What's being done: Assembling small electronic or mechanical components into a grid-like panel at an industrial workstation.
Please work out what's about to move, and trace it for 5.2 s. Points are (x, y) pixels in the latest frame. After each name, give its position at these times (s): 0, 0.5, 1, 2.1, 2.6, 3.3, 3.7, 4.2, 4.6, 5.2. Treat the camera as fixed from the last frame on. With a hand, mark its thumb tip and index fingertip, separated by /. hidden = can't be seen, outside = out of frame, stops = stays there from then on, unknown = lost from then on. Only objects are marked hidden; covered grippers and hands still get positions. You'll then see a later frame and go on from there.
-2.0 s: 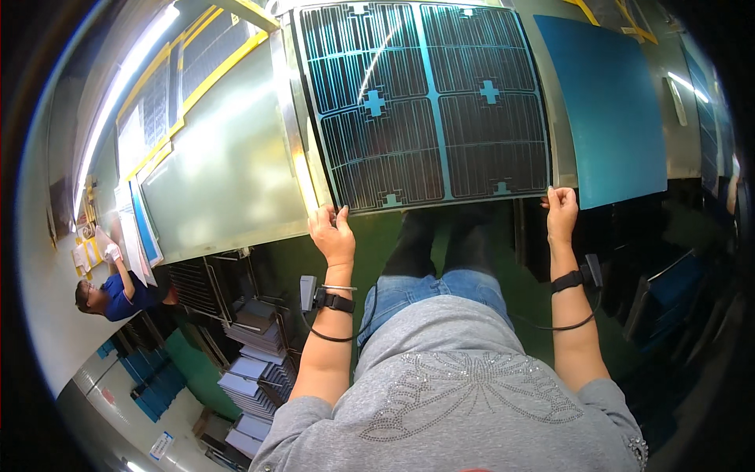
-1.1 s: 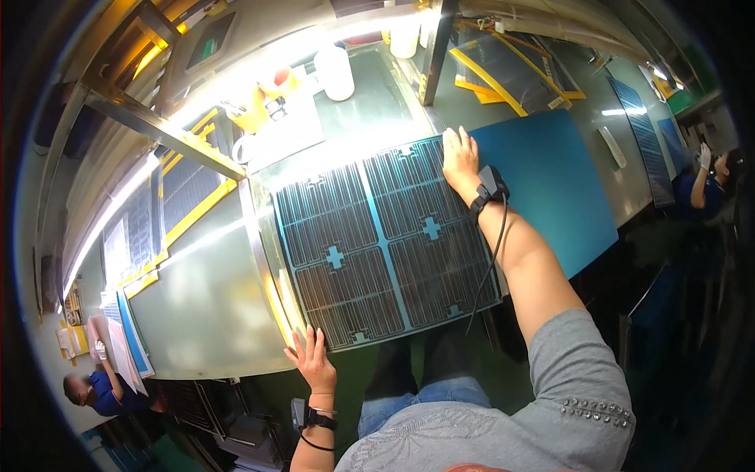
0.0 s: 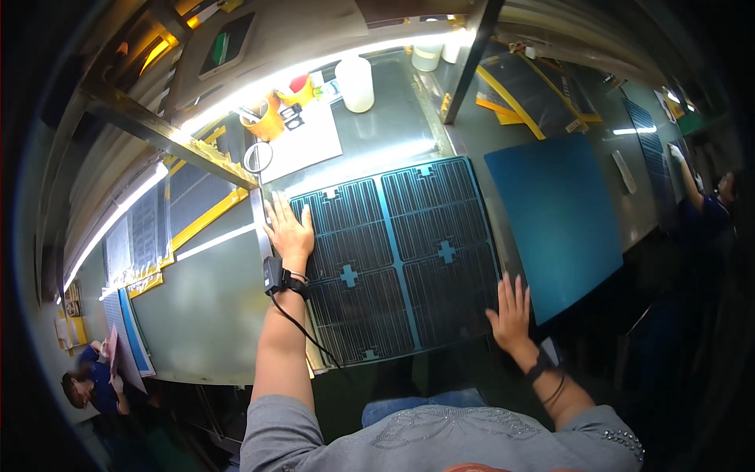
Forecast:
plain blue panel: (557, 222) (557, 222) (557, 222) (558, 221) (583, 228) (620, 285) (583, 259) (594, 259) (572, 256) (581, 258)
black circuit pattern film: hidden hidden hidden hidden hidden (575, 245) (546, 234) (551, 231) (573, 247) (680, 245)
left hand: (307, 209)/(279, 196) (368, 375)/(333, 357) (329, 372)/(318, 363) (367, 348)/(376, 342) (386, 350)/(388, 355) (532, 248)/(547, 254) (500, 258)/(517, 267) (494, 253)/(526, 258) (508, 259)/(507, 256) (545, 225)/(538, 223)
right hand: (490, 311)/(504, 281) (465, 340)/(459, 307) (485, 297)/(467, 285) (583, 262)/(593, 270) (590, 261)/(584, 258) (598, 302)/(592, 286) (502, 337)/(519, 317) (522, 330)/(525, 321) (570, 313)/(571, 307) (699, 333)/(701, 327)

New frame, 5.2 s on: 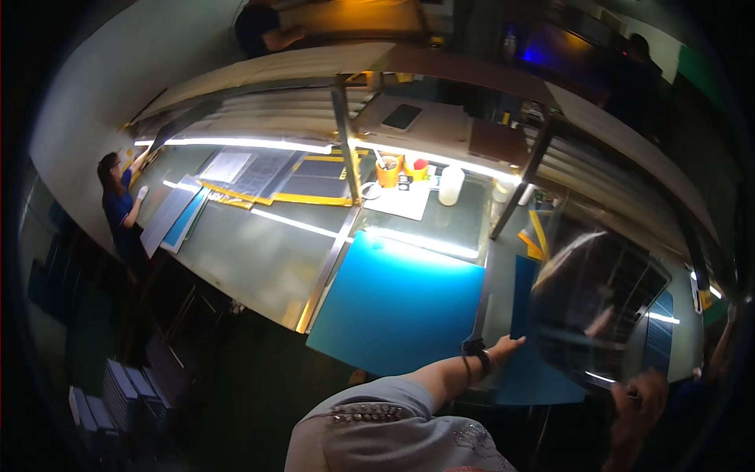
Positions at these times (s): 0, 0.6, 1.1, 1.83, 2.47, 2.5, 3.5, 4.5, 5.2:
plain blue panel: (537, 348) (543, 333) stops
black circuit pattern film: (596, 307) (469, 354) (407, 311) (398, 308) stops
left hand: (527, 337)/(524, 339) (432, 295)/(445, 317) (356, 286)/(357, 274) (299, 333)/(298, 333) (305, 337)/(302, 336) (305, 338)/(302, 336) (310, 341)/(302, 340) (333, 323)/(329, 299) (366, 249)/(358, 229)
right hand: (620, 397)/(623, 391) (566, 388)/(559, 371) (504, 381)/(506, 364) (447, 397)/(448, 400) (451, 393)/(454, 398) (451, 394)/(454, 398) (462, 394)/(465, 397) (479, 277)/(482, 266) (450, 356)/(471, 338)

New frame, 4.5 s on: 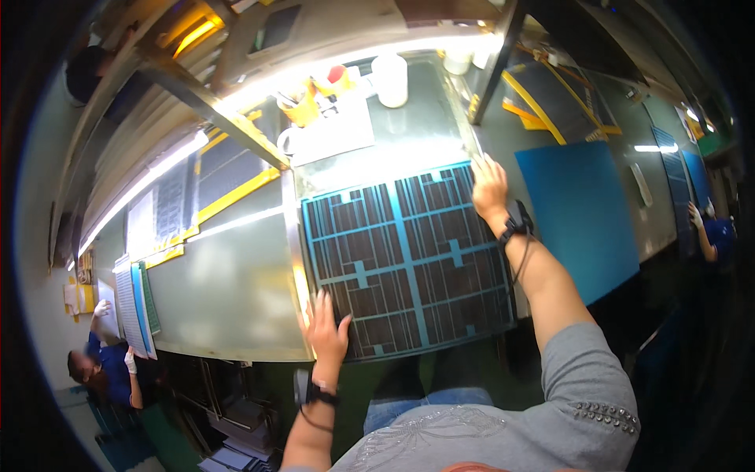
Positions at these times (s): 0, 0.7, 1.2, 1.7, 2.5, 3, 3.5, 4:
blue panel with black circuit film: (407, 262) (407, 262) (404, 260) (407, 264) (665, 23) (651, 16) (651, 16) hidden
plain blue panel: (580, 218) (580, 218) (580, 218) (580, 218) (580, 218) (580, 218) (567, 207) (550, 235)
black circuit pattern film: (407, 262) (407, 262) (404, 260) (407, 264) (665, 23) (651, 16) (651, 16) hidden
left hand: (347, 318)/(326, 297) (327, 208)/(304, 192) (341, 354)/(317, 338) (322, 338)/(329, 342) (495, 255)/(498, 241) (442, 309)/(407, 277) (428, 316)/(400, 282) (479, 265)/(473, 278)
right hand: (476, 174)/(473, 160) (490, 283)/(503, 254) (507, 312)/(502, 319) (496, 320)/(489, 311) (667, 161)/(663, 131) (576, 33)/(560, 18) (617, 234)/(630, 245) (569, 294)/(558, 299)

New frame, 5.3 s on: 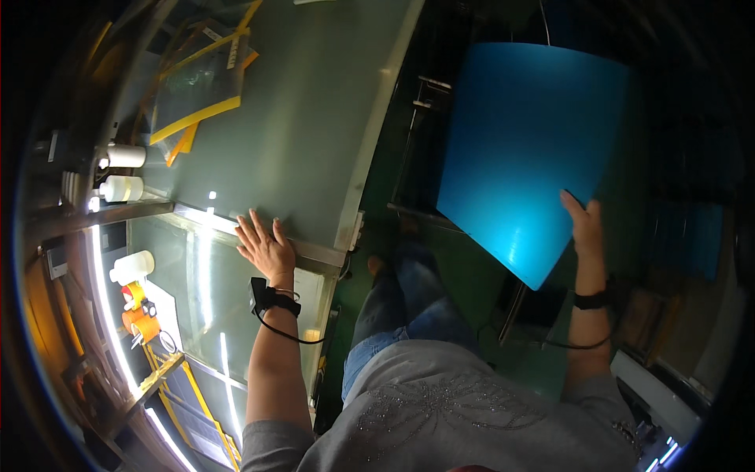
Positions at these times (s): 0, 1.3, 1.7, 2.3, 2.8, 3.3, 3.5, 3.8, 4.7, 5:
plain blue panel: (531, 147) (432, 158) (431, 152) (426, 148) (422, 146) (427, 144) (426, 145) (419, 149) hidden hidden
right hand: (563, 194)/(560, 199) (433, 182)/(439, 193) (430, 177)/(436, 184) (426, 171)/(432, 176) (419, 169)/(424, 174) (425, 165)/(430, 170) (425, 161)/(429, 165) (410, 161)/(417, 168) (354, 65)/(352, 71) (135, 68)/(146, 92)

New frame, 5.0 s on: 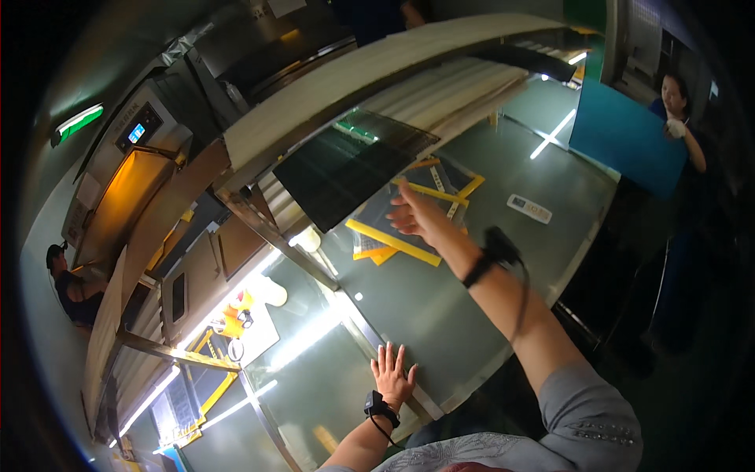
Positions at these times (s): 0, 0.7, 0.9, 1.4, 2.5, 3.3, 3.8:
blue dotted grid panel: (350, 163) (439, 324) (439, 354) (425, 354) (334, 391) stops
left hand: (416, 367)/(402, 347) (385, 356)/(419, 350) (404, 371)/(436, 371) (383, 374)/(427, 374) (319, 412)/(296, 405) stops
right hand: (402, 187)/(394, 208) (473, 373)/(473, 388) (444, 410)/(459, 400) (423, 424)/(436, 401) (335, 399)/(321, 394) (295, 387)/(290, 386) (296, 387)/(292, 387)

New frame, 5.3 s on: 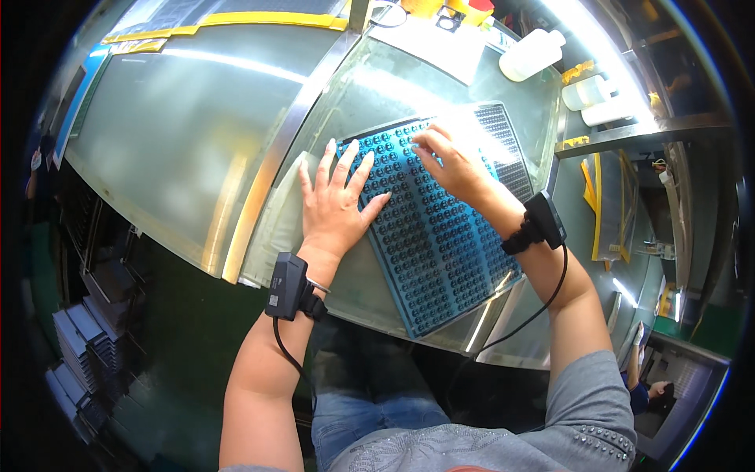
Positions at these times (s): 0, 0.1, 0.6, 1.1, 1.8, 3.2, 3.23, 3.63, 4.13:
clear tape strip: hidden hidden (394, 143) (456, 313) (471, 354) (271, 182) stops
right hand: (414, 156)/(415, 149) (411, 151)/(412, 143) (399, 148)/(402, 144) (483, 368)/(480, 359) (500, 342)/(497, 351) (381, 149)/(378, 140) (378, 149)/(376, 140) (374, 152)/(366, 141) (372, 156)/(366, 147)

